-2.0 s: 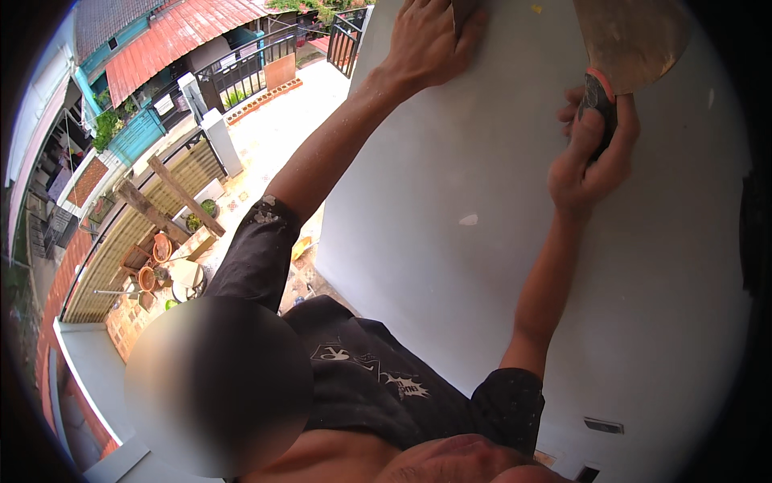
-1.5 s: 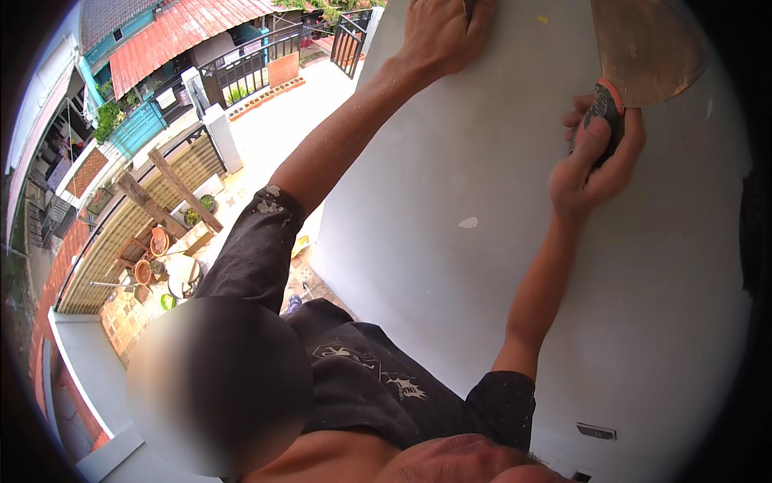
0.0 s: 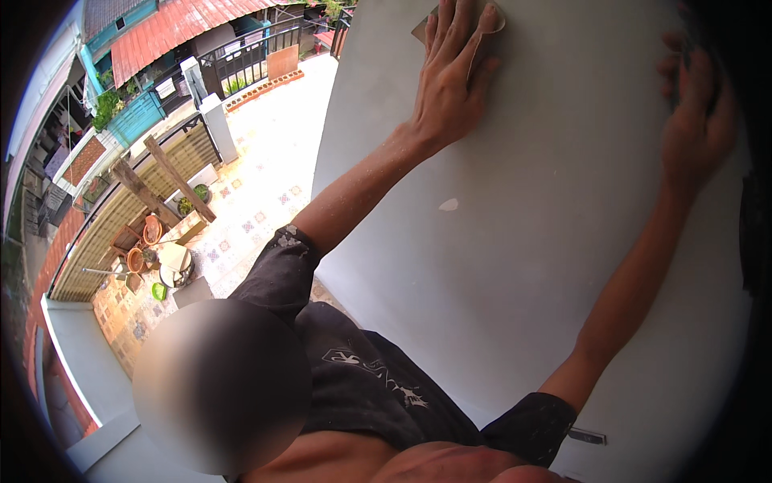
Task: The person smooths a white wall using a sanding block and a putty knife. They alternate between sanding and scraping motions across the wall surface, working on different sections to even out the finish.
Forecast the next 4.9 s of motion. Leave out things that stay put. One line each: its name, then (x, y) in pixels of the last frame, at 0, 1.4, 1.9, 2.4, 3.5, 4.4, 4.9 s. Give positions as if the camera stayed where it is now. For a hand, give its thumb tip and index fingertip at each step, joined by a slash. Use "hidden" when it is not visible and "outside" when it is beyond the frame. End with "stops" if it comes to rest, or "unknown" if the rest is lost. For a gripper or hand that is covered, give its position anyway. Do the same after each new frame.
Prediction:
folded brown sandpaper: (460, 24) (442, 166) (368, 59) (385, 70) (459, 79) (431, 131) (443, 204)
wide putty knife with black and orange handle: hidden (673, 20) (671, 18) (673, 20) (600, 319) (589, 311) (587, 316)
left hand: (492, 74)/(492, 25) (451, 166)/(458, 124) (398, 92)/(386, 56) (413, 106)/(390, 71) (487, 150)/(486, 101) (451, 180)/(442, 138) (457, 205)/(463, 168)
right hand: (701, 60)/(676, 30) (678, 49)/(666, 11) (679, 49)/(667, 8) (681, 55)/(667, 14) (573, 337)/(590, 323) (565, 317)/(575, 305) (562, 318)/(573, 306)

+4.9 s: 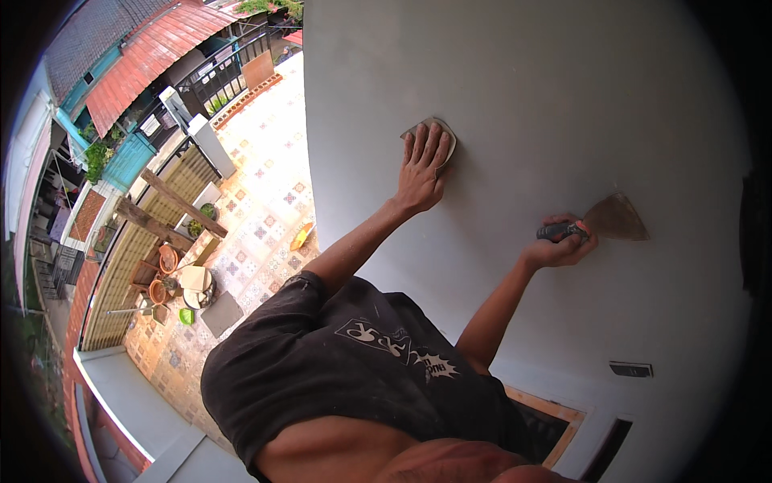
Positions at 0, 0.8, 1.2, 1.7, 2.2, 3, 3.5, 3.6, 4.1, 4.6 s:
folded brown sandpaper: (431, 142) (424, 121) (439, 97) (391, 6) outside (380, 5) (472, 110) (475, 106) (482, 18) outside
wide putty knife with black and orange handle: (602, 223) (619, 225) (619, 223) (617, 213) (614, 215) (611, 213) (612, 215) (610, 215) (609, 217) (605, 219)
left hand: (445, 142)/(441, 104) (442, 126)/(437, 85) (454, 107)/(447, 66) (430, 56)/(422, 14) (415, 39)/outside (420, 47)/(404, 7) (480, 116)/(500, 81) (482, 113)/(503, 80) (500, 65)/(516, 24) (509, 34)/outside
right hand: (576, 230)/(585, 218) (595, 228)/(602, 214) (595, 229)/(600, 217) (591, 222)/(597, 210) (589, 223)/(593, 211) (587, 222)/(595, 210) (586, 223)/(595, 211) stops

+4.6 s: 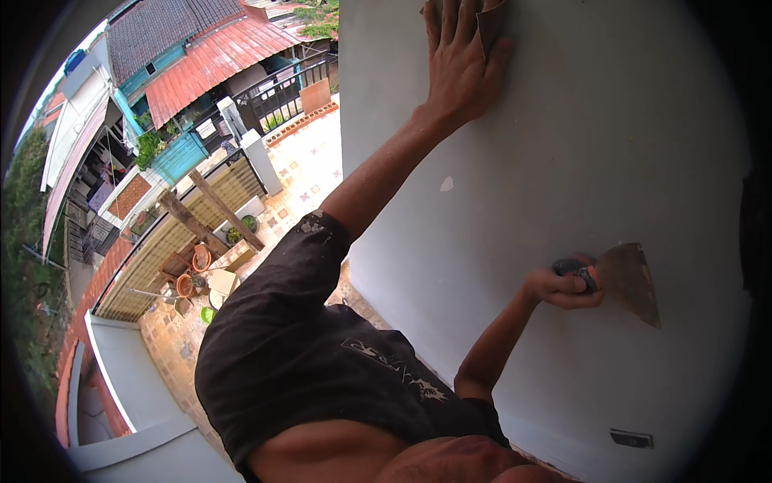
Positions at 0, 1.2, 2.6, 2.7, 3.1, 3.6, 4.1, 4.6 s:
folded brown sandpaper: (476, 18) (508, 152) (483, 63) (504, 100) (487, 49) (466, 37) (546, 29) (635, 37)
wide putty knife with black and orange handle: (613, 279) (637, 263) (665, 112) (665, 113) (661, 118) (666, 121) (709, 162) (712, 169)
left hand: (521, 83)/(518, 29) (515, 163)/(534, 124) (509, 117)/(508, 66) (514, 133)/(522, 83) (502, 83)/(513, 36) (492, 67)/(498, 25) unknown
right hand: (586, 284)/(598, 271) (606, 271)/(618, 256) (660, 148)/(694, 128) (660, 149)/(694, 129) (657, 152)/(695, 135) (667, 162)/(702, 147) (692, 190)/(724, 191) (697, 191)/(727, 201)

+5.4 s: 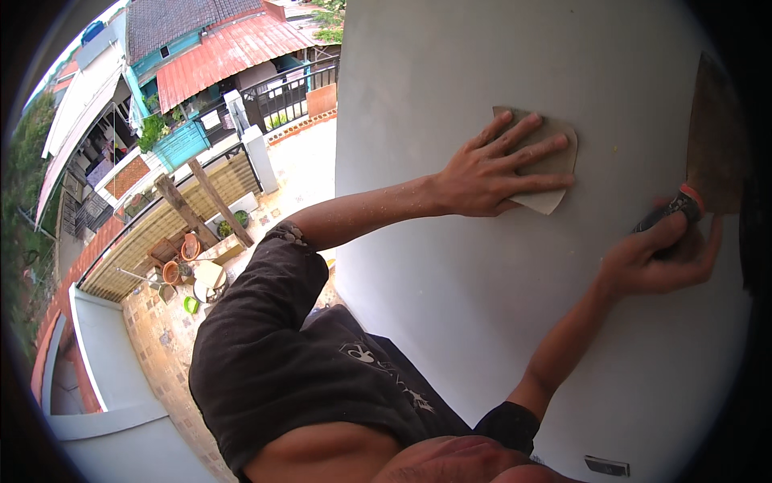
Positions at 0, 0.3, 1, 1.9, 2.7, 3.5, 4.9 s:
folded brown sandpaper: (538, 157) (477, 81) (438, 37) (390, 119) (391, 116) (396, 85) outside
wide putty knife with black and orange handle: (703, 179) (702, 180) (701, 186) (685, 210) (697, 188) (685, 135) outside
left hand: (534, 187)/(569, 175) (500, 126)/(511, 82) (469, 89)/(461, 37) (412, 141)/(395, 106) (411, 133)/(395, 101) (422, 107)/(408, 70) outside
right hand: (684, 209)/(715, 218) (683, 211)/(715, 218) (686, 218)/(717, 223) (685, 217)/(711, 230) (683, 211)/(716, 215) (664, 179)/(695, 171) unknown

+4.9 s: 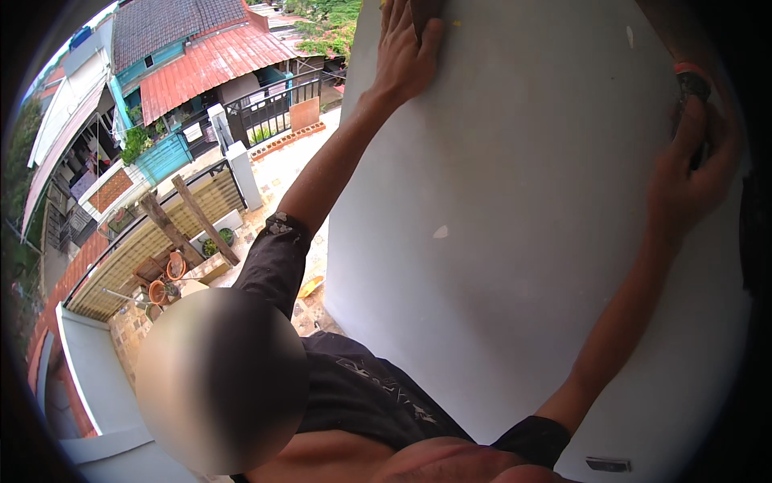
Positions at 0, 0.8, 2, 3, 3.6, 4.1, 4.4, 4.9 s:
folded brown sandpaper: (421, 14) hidden hidden (541, 304) (566, 211) (534, 221) (521, 299) (580, 281)
wide putty knife with black and orange handle: (685, 66) (700, 67) hidden (687, 377) (686, 370) (681, 372) (681, 376) (673, 373)
left hand: (437, 20)/outside outside unknown

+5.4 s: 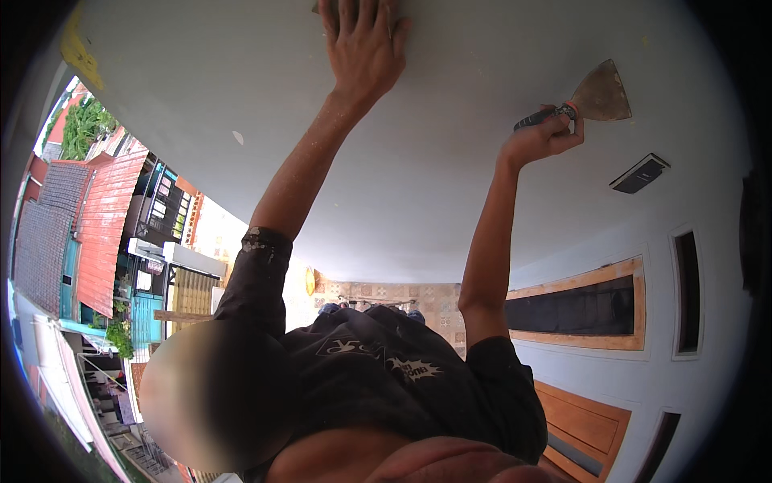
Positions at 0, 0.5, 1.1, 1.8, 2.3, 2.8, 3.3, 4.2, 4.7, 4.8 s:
folded brown sandpaper: (353, 7) (387, 87) (402, 156) (246, 49) (363, 63) (395, 15) outside hidden hidden outside
wide putty knife with black and orange handle: (586, 104) (585, 88) (581, 83) (585, 89) (566, 34) (551, 6) (564, 20) (564, 24) stops
left hand: (423, 57)/(421, 19) (413, 107)/(413, 72) (411, 170)/(422, 144) (287, 52)/(252, 30) (373, 64)/(376, 24) (411, 39)/(428, 0) unknown
right hand: (564, 115)/(569, 108) (561, 97)/(570, 93) (566, 100)/(570, 90) (566, 98)/(573, 93) (533, 52)/(557, 54) (517, 30)/(538, 28) (528, 39)/(543, 37) (529, 43)/(543, 40) stops

